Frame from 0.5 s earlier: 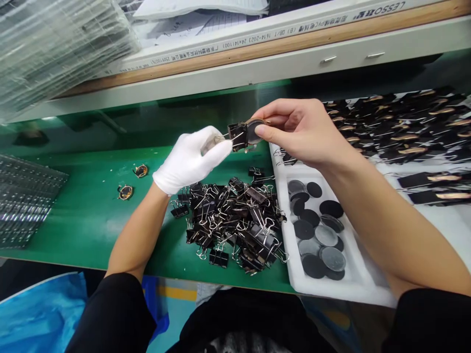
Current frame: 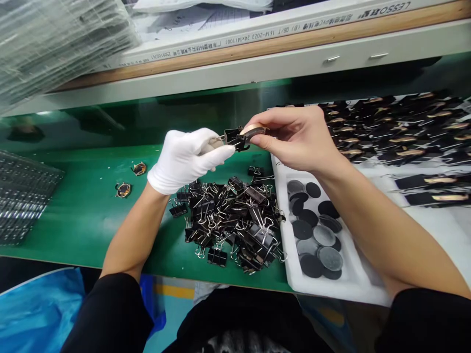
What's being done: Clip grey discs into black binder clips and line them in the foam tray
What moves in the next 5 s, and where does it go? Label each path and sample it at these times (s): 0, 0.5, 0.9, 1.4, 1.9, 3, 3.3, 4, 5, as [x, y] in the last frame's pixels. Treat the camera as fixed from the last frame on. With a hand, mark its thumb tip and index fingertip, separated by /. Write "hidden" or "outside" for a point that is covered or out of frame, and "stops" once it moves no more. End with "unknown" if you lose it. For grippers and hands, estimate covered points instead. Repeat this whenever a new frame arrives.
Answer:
rose-gold watch case: [254, 131] [250, 130] [257, 126] [238, 124] [226, 154] [240, 205] [247, 212] [260, 150] [255, 147]
grey disc: [255, 136] [252, 135] [259, 124] [238, 125] [226, 155] [240, 206] [247, 213] [260, 151] hidden
black binder clip: [235, 139] [236, 139] [242, 130] [224, 132] [214, 150] hidden hidden [242, 147] [247, 149]
black binder clip: [255, 172] [255, 172] [255, 172] [255, 172] [248, 174] [240, 166] [254, 172] [275, 149] [267, 151]
left hand: [234, 147]/[220, 151] [235, 148]/[219, 149] [211, 105]/[233, 139] [226, 120]/[226, 139] [217, 122]/[218, 149] [251, 171]/[218, 184] [263, 181]/[223, 191] [254, 146]/[242, 147] unknown
right hand: [245, 139]/[243, 134] [244, 138]/[240, 135] [255, 134]/[247, 132] [263, 153]/[254, 154] [251, 170]/[251, 174] [249, 107]/[241, 158] [263, 105]/[254, 163] [290, 96]/[276, 136] [296, 98]/[272, 133]

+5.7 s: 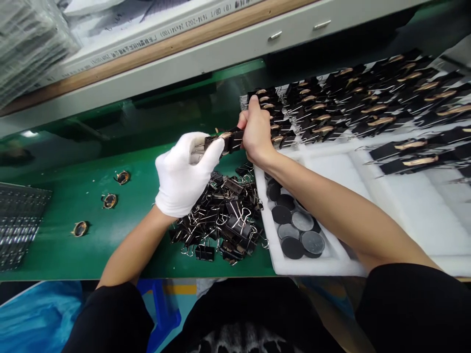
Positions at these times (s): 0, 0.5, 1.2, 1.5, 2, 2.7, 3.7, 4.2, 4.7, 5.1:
rose-gold watch case: [224, 137] [212, 139] [208, 145] [167, 136] [246, 214] [439, 171] hidden hidden hidden hidden
black binder clip: [211, 145] [206, 140] [203, 149] [166, 145] [227, 212] [407, 175] hidden hidden hidden hidden
black binder clip: [234, 140] [224, 130] [218, 139] [178, 105] [279, 224] [468, 166] hidden hidden hidden hidden
rose-gold watch case: [110, 201] [110, 201] [110, 201] [110, 201] [110, 201] [110, 201] [110, 201] [117, 203] [151, 183] [159, 167]
left hand: [219, 144]/[209, 141] [212, 170]/[201, 140] [202, 142]/[208, 148] [159, 110]/[183, 127] [229, 174]/[255, 178] [174, 122]/[200, 120] [87, 184]/[92, 177] [122, 207]/[113, 192] [152, 191]/[149, 167] [172, 175]/[160, 148]
right hand: [248, 83]/[240, 126] [209, 81]/[230, 129] [215, 83]/[226, 137] [188, 122]/[173, 107] [278, 243]/[251, 203] [453, 170]/[430, 176] unknown

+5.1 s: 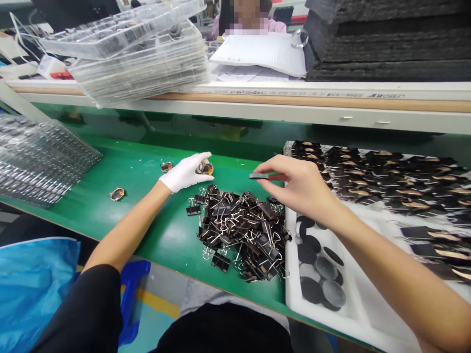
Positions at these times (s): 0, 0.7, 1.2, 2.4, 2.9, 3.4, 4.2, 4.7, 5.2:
rose-gold watch case: [205, 168] [254, 168] [264, 167] [266, 182] [281, 152] [277, 154] [285, 148] [259, 193] [273, 158]
grey disc: [259, 176] [255, 168] [264, 166] [264, 179] [279, 151] [278, 154] [286, 147] [259, 190] [274, 157]
black binder clip: hidden hidden hidden hidden [259, 158] [264, 160] [285, 162] [279, 168] [272, 174]
black binder clip: hidden hidden hidden hidden hidden hidden [239, 194] [247, 177] [258, 155]
left hand: [213, 178]/[212, 154] [258, 176]/[267, 143] [258, 171]/[241, 180] [262, 171]/[227, 175] [253, 165]/[240, 177] [257, 165]/[244, 181] [238, 196]/[234, 196] [251, 178]/[235, 182] [263, 171]/[235, 178]
right hand: [262, 178]/[253, 179] [254, 173]/[256, 157] [258, 170]/[260, 164] [262, 186]/[262, 176] [275, 154]/[276, 148] [272, 159]/[270, 151] [282, 144]/[279, 149] [250, 198]/[250, 199] [273, 150]/[267, 156]

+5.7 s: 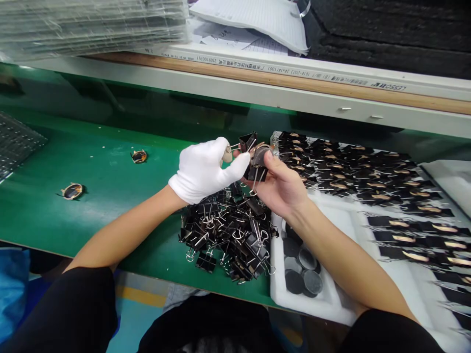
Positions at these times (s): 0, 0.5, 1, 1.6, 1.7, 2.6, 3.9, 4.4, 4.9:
rose-gold watch case: [260, 156] [277, 158] [276, 179] [272, 169] [266, 167] [312, 239] [420, 271] hidden hidden
grey disc: [261, 157] [278, 158] [277, 183] [272, 172] hidden hidden hidden hidden hidden
black binder clip: [256, 173] [293, 164] [291, 178] [289, 171] [292, 177] [340, 251] [451, 280] hidden hidden
black binder clip: [247, 143] [253, 165] [261, 183] [257, 170] [253, 169] [289, 233] [395, 264] hidden hidden
left hand: [246, 153]/[222, 162] [240, 167]/[215, 173] [252, 189]/[226, 187] [252, 159]/[239, 188] [254, 154]/[238, 190] unknown
right hand: [261, 150]/[250, 154] [267, 174]/[269, 168] [267, 195]/[270, 193] [259, 173]/[259, 175] [257, 166]/[255, 164] [316, 247]/[309, 240] [419, 269]/[421, 265] [373, 238]/[364, 230] [305, 220]/[302, 211]

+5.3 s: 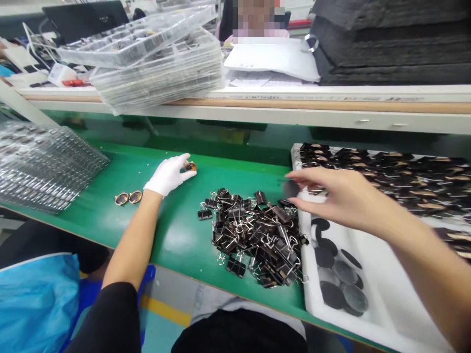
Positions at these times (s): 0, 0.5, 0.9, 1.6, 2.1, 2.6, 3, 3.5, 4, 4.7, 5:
rose-gold watch case: [191, 167] [274, 168] [278, 176] [288, 164] [286, 166] [282, 173] [299, 147] [289, 153] [302, 151] [275, 169] [274, 177]
grey disc: [291, 189] [284, 160] [279, 176] [289, 164] [288, 166] [285, 173] [301, 148] [292, 155] [306, 151] [277, 170] [275, 178]
black binder clip: hidden hidden hidden hidden [268, 166] [272, 165] [277, 161] [282, 160] [302, 163] [274, 181] [271, 186]
black binder clip: hidden hidden hidden hidden hidden hidden hidden hidden [253, 202] [264, 166] [265, 169]
left hand: [194, 172]/[189, 155] [275, 178]/[288, 143] [279, 185]/[294, 152] [277, 180]/[260, 187] [264, 160]/[253, 176] [277, 168]/[246, 180] [276, 165]/[259, 182] [282, 167]/[262, 182] [251, 202]/[258, 206] [266, 158]/[261, 162] [263, 167]/[244, 171]
right hand: [293, 196]/[286, 182] [290, 164]/[276, 160] [280, 164]/[277, 160] [284, 165]/[288, 168] [286, 163]/[280, 166] [284, 172]/[279, 171] [296, 145]/[289, 149] [288, 153]/[278, 155] [304, 143]/[290, 148] [275, 168]/[270, 170] [271, 180]/[267, 175]

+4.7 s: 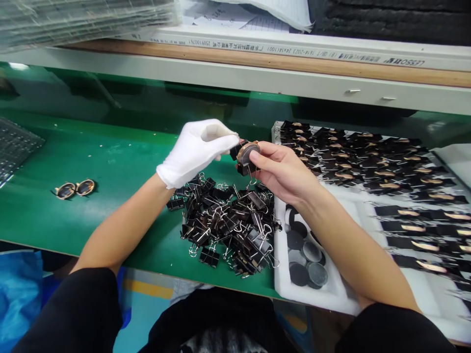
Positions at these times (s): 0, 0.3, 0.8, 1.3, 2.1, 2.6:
rose-gold watch case: [248, 153] [246, 164] [246, 174] [265, 155] [262, 158] [254, 144]
grey disc: [250, 154] [248, 166] [247, 176] [265, 155] [262, 163] hidden
black binder clip: [247, 168] [243, 174] [262, 167] [279, 160] [278, 160] [266, 151]
black binder clip: [237, 149] [238, 153] [236, 159] [247, 156] [248, 158] [241, 150]
left hand: [239, 139]/[233, 144] [236, 151]/[214, 156] [239, 164]/[206, 163] [240, 153]/[220, 171] [246, 140]/[236, 171] [246, 148]/[229, 163]
right hand: [247, 152]/[243, 154] [242, 167]/[238, 161] [239, 185]/[237, 175] [249, 163]/[258, 163] [252, 164]/[261, 151] [245, 167]/[256, 117]

